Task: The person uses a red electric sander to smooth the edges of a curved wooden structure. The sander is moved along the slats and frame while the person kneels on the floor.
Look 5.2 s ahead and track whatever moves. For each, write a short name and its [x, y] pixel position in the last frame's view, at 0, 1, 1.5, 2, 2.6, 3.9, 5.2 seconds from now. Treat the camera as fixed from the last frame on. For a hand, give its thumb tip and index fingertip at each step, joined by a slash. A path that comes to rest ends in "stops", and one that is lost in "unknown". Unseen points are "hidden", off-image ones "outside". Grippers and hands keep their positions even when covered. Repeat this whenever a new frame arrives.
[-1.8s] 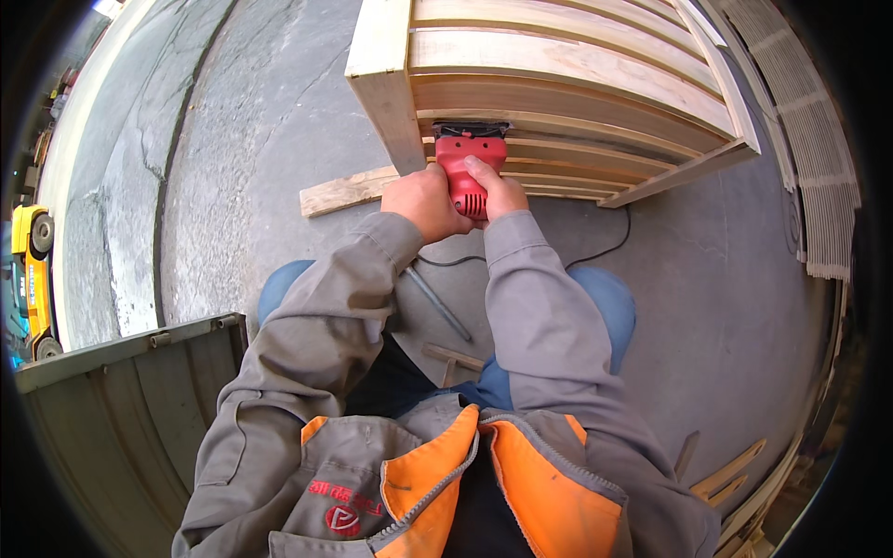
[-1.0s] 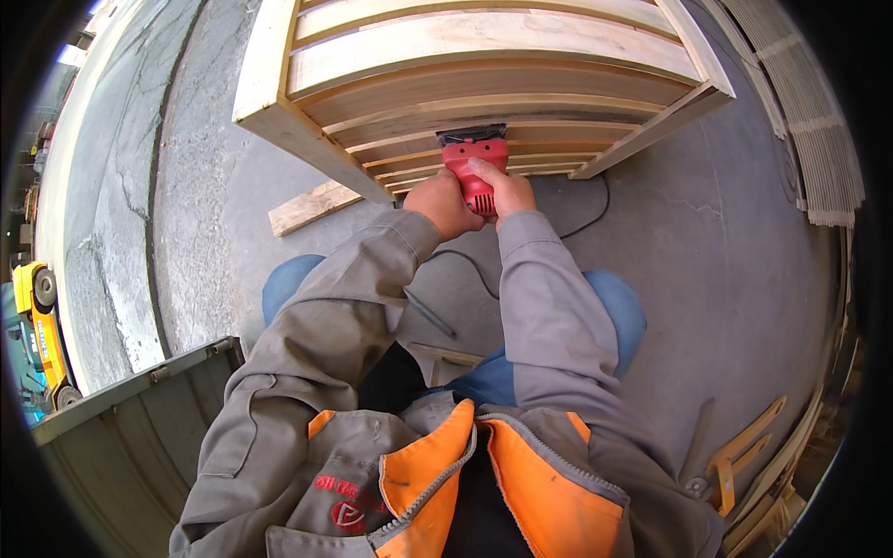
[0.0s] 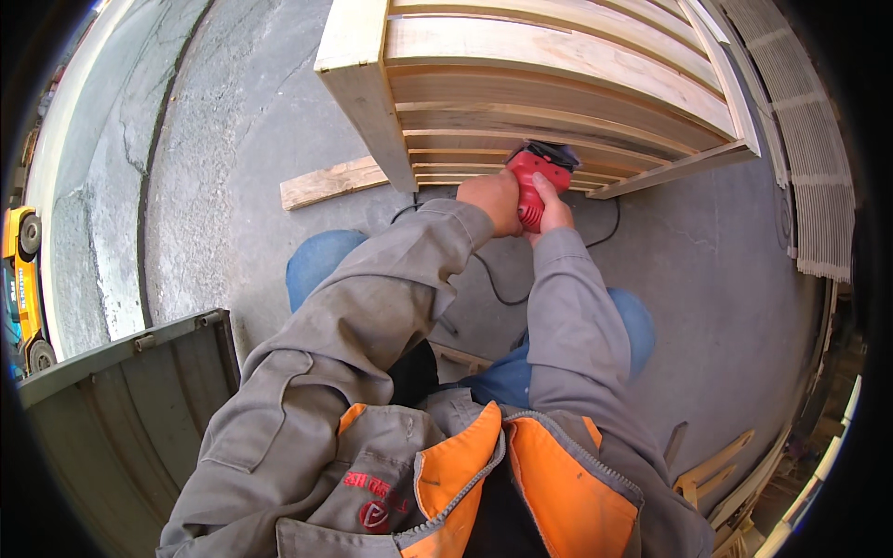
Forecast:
red electric sander: [539, 177] [444, 168] [477, 165] [523, 171] [556, 178] [502, 166] [515, 167]
left hand: [515, 229]/[500, 190] [446, 231]/[415, 194] [467, 226]/[446, 192] [511, 224]/[492, 195] [541, 229]/[523, 196] [494, 227]/[470, 190] [505, 223]/[488, 196]
right hand: [536, 174]/[526, 182] [440, 168]/[444, 178] [483, 164]/[478, 169] [532, 169]/[521, 173] [555, 175]/[547, 181] [487, 166]/[496, 175] [499, 169]/[508, 178]

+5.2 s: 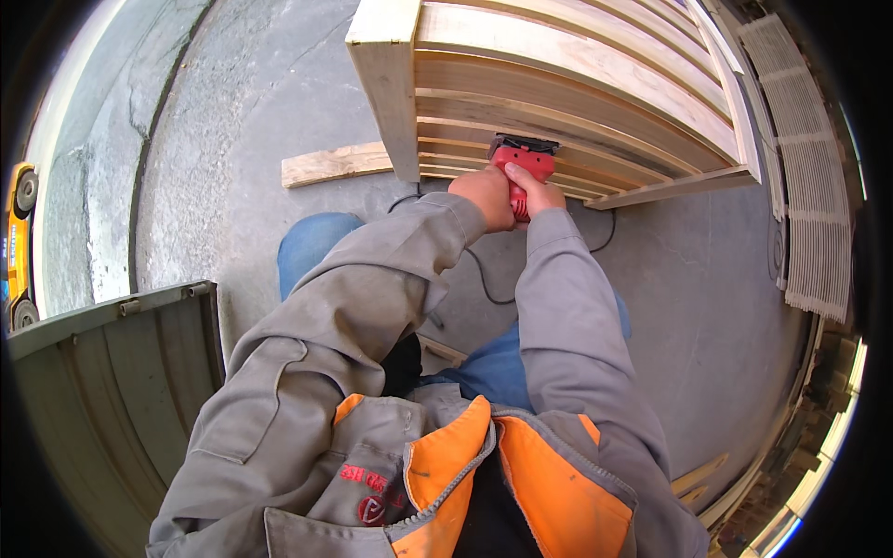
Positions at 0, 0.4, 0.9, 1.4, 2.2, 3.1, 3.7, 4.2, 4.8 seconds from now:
red electric sander: [522, 167] [549, 174] [525, 165] [474, 155] [467, 153] [456, 154] [456, 154] [462, 155] [480, 157]
left hand: [507, 221]/[492, 193] [531, 220]/[521, 199] [511, 219]/[494, 187] [461, 212]/[442, 180] [453, 208]/[437, 183] [440, 207]/[423, 181] [439, 205]/[423, 180] [446, 204]/[429, 180] [463, 209]/[445, 181]
right hand: [507, 167]/[513, 178] [541, 171]/[542, 181] [515, 166]/[520, 173] [458, 155]/[468, 166] [449, 153]/[461, 167] [435, 154]/[450, 165] [435, 154]/[449, 165] [442, 153]/[456, 165] [462, 157]/[473, 169]

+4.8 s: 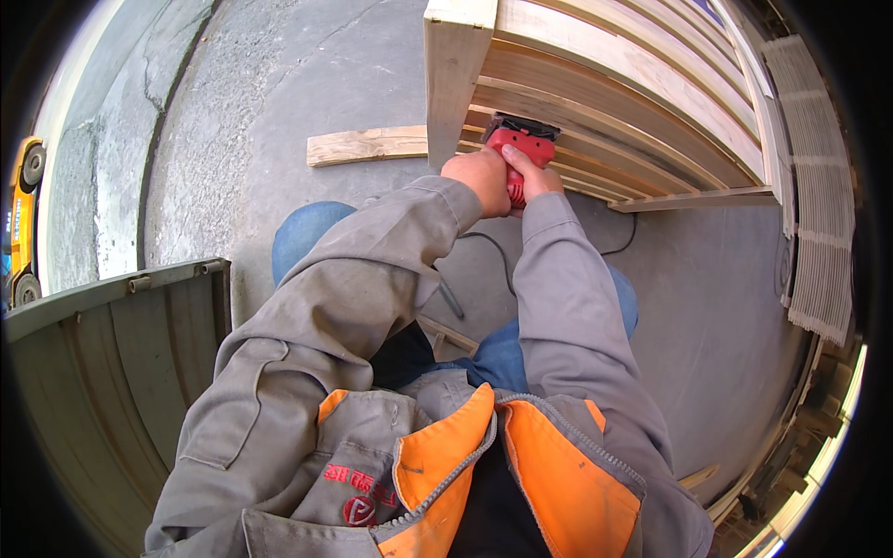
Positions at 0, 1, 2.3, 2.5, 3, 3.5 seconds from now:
red electric sander: [520, 151] [544, 160] [531, 152] [524, 150] [504, 145] [490, 145]
left hand: [501, 200]/[484, 171] [525, 210]/[511, 181] [517, 201]/[504, 180] [505, 198]/[493, 176] [488, 196]/[472, 171] [479, 196]/[459, 166]
right hand: [504, 148]/[510, 161] [532, 156]/[534, 169] [523, 149]/[525, 162] [513, 147]/[517, 159] [488, 141]/[499, 154] [474, 143]/[488, 150]

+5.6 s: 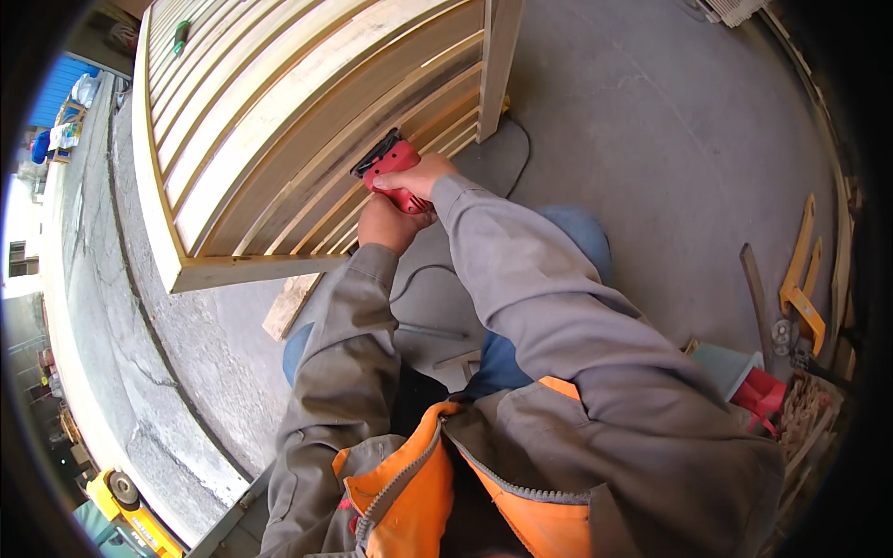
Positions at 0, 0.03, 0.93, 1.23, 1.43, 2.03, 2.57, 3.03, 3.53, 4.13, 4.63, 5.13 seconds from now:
red electric sander: [392, 167] [390, 168] [347, 186] [376, 174] [398, 152] [406, 155] [373, 181] [352, 200] [392, 166] [350, 206] [360, 190] [408, 154]
left hand: [433, 220]/[391, 202] [431, 221]/[389, 204] [379, 226]/[352, 215] [406, 219]/[374, 211] [438, 203]/[403, 196] [443, 193]/[416, 188] [409, 218]/[379, 214] [388, 235]/[359, 233] [421, 204]/[397, 207] [385, 242]/[354, 239] [397, 225]/[365, 226] [439, 192]/[412, 192]
right hand: [380, 185]/[406, 179] [378, 188]/[405, 181] [342, 202]/[363, 192] [364, 185]/[396, 183] [392, 159]/[419, 166] [419, 133]/[423, 157] [403, 162]/[413, 185] [382, 181]/[388, 205] [424, 147]/[427, 174] [375, 187]/[385, 207] [389, 172]/[395, 194] [438, 133]/[442, 158]

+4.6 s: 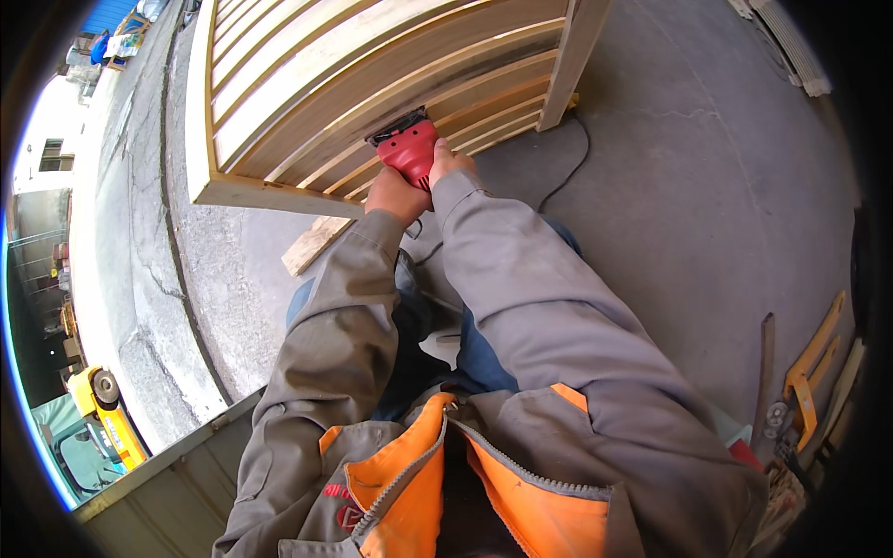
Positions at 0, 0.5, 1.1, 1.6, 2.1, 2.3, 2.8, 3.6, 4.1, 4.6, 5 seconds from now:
red electric sander: [407, 148] [464, 123] [397, 155] [416, 140] [468, 117] [458, 120] [423, 135] [479, 108] [486, 101] [508, 90] [517, 88]
left hand: [436, 190]/[404, 183] [485, 168]/[459, 162] [427, 199]/[396, 191] [445, 183]/[414, 176] [495, 168]/[465, 155] [486, 173]/[456, 160] [453, 183]/[420, 171] [499, 153]/[472, 142] [499, 141]/[472, 136] [522, 133]/[496, 127] [531, 132]/[504, 126]
right hand: [441, 136]/[442, 160] [498, 110]/[496, 137] [427, 145]/[436, 166] [452, 130]/[455, 154] [505, 105]/[504, 133] [492, 110]/[495, 136] [462, 128]/[467, 150] [508, 109]/[503, 131] [521, 102]/[520, 139] [540, 97]/[541, 132] [549, 94]/[543, 116]

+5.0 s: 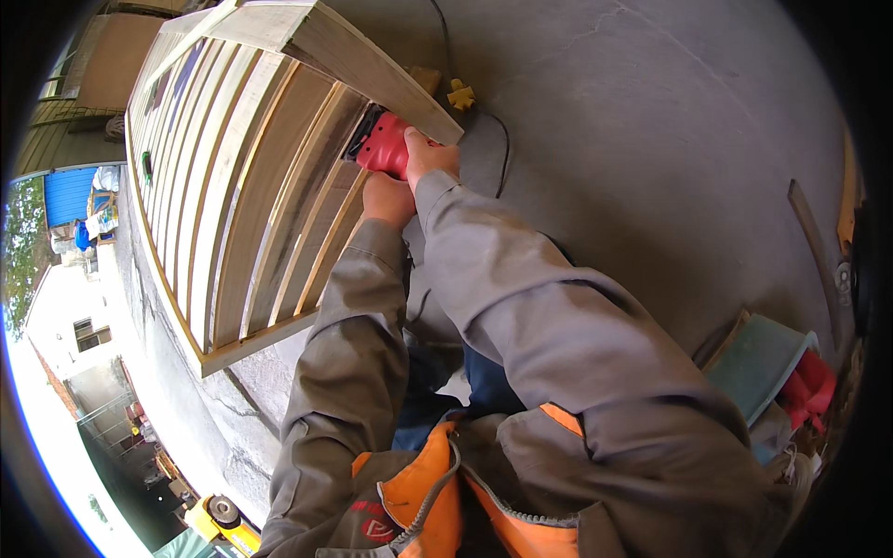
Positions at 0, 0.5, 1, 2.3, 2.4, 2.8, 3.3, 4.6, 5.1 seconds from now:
red electric sander: [382, 144] [366, 170] [355, 185] [385, 145] [383, 154] [359, 192] [335, 240] [350, 214] [359, 197]
left hand: [417, 175]/[395, 182] [403, 202]/[381, 201] [393, 216]/[372, 215] [422, 186]/[399, 185] [420, 193]/[396, 190] [394, 231]/[373, 229] [381, 263]/[363, 258] [395, 242]/[377, 244] [400, 231]/[380, 230]
right hand: [410, 130]/[426, 146] [394, 158]/[422, 175] [383, 170]/[405, 190] [417, 132]/[425, 151] [410, 142]/[424, 160] [385, 181]/[400, 202] [358, 217]/[381, 233] [378, 198]/[399, 208] [391, 182]/[408, 192]

